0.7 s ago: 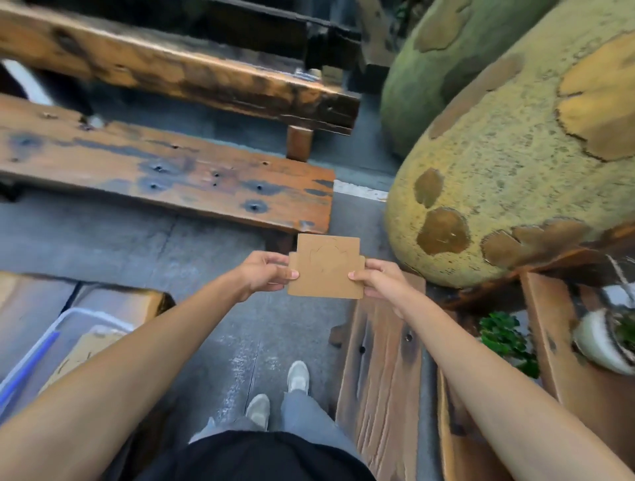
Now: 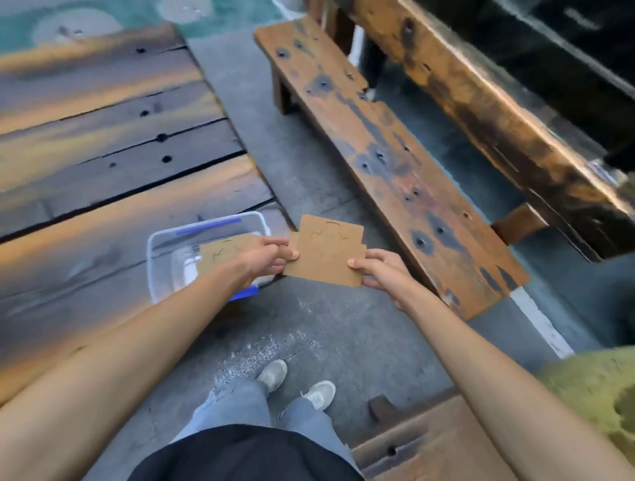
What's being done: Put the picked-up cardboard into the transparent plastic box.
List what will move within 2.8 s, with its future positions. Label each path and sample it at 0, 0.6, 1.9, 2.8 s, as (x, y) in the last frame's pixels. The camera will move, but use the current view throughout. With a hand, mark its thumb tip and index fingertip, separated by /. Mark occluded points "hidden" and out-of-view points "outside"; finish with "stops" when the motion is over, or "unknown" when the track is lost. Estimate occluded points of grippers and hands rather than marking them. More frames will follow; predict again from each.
brown cardboard piece: (325, 251) (227, 240) (231, 264) (220, 250)
left hand: (296, 258)/(292, 245) (201, 254)/(197, 240) (216, 245)/(212, 270) (209, 238)/(204, 262)
right hand: (350, 264)/(352, 258) (249, 244)/(258, 234) (225, 262)/(249, 247) (229, 248)/(237, 235)

